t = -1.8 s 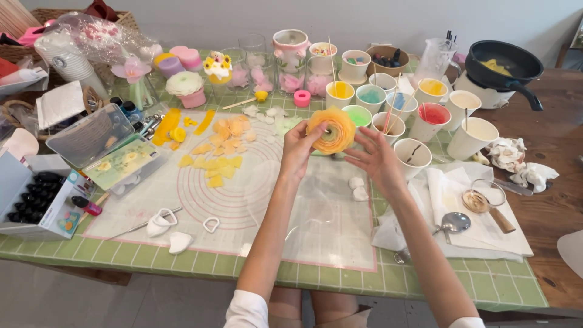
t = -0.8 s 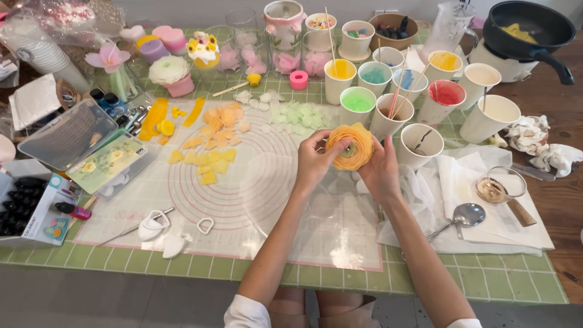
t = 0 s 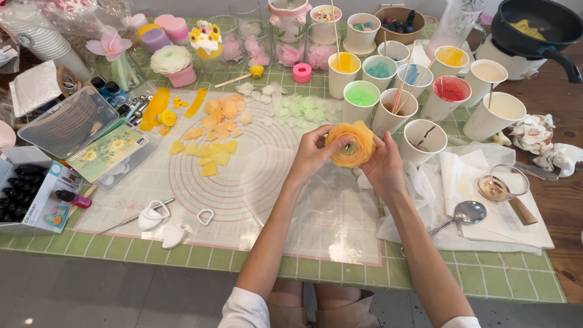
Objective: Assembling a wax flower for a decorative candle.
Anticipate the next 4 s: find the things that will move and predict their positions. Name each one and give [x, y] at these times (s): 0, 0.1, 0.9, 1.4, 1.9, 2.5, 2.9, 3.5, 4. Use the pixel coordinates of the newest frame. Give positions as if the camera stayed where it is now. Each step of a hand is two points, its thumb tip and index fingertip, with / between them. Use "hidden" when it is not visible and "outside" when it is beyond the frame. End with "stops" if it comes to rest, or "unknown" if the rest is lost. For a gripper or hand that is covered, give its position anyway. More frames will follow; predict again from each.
orange-yellow wax flower: [351, 145] [348, 143] [341, 163] [330, 169] [321, 172] [315, 158] [329, 168] stops
yellow wax petal: [204, 160] [204, 160] [204, 160] [204, 165] [203, 169] [435, 148] [459, 153] [492, 159] [515, 164]
left hand: [346, 139]/[347, 133] [341, 138]/[344, 132] [290, 150]/[289, 137] [210, 170]/[200, 169] [207, 177]/[198, 165] [428, 151]/[433, 142] [504, 175]/[508, 178] [499, 187]/[505, 186] [516, 161]/[510, 158]
right hand: [388, 132]/[356, 127] [395, 132]/[366, 128] [351, 147]/[326, 146] [344, 149]/[318, 157] [340, 154]/[321, 156] [349, 154]/[325, 149] [350, 153]/[325, 152] stops

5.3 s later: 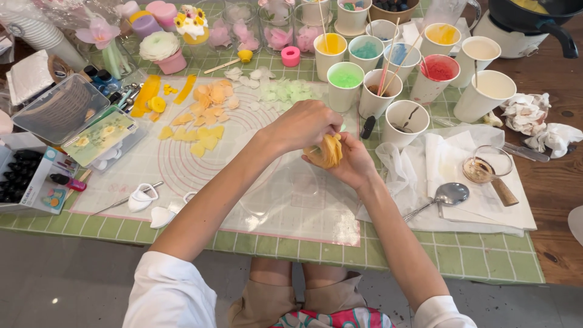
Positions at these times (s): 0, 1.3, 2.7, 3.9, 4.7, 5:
orange-yellow wax flower: [326, 150] [323, 150] [319, 147] [327, 131] [329, 137] [331, 134]
left hand: [329, 132]/[328, 132] [332, 127]/[340, 132] [337, 133]/[335, 135] [329, 125]/[323, 106] [334, 135]/[327, 112] [331, 125]/[320, 102]
right hand: [340, 132]/[320, 127] [334, 132]/[310, 133] [336, 130]/[308, 130] [347, 127]/[330, 119] stops

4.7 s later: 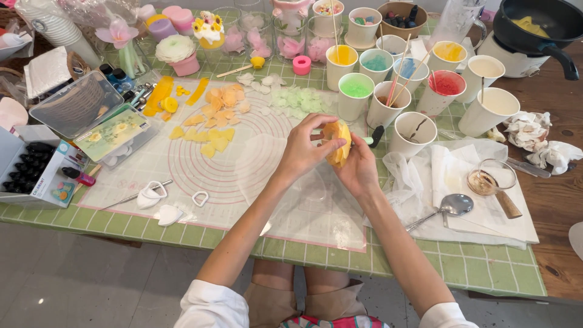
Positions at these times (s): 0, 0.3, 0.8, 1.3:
left hand: [344, 142]/[337, 119] [342, 131]/[331, 109] [345, 137]/[349, 123] [334, 138]/[336, 126]
right hand: [354, 135]/[336, 127] [356, 134]/[337, 124] [351, 135]/[325, 130] [341, 141]/[318, 146]

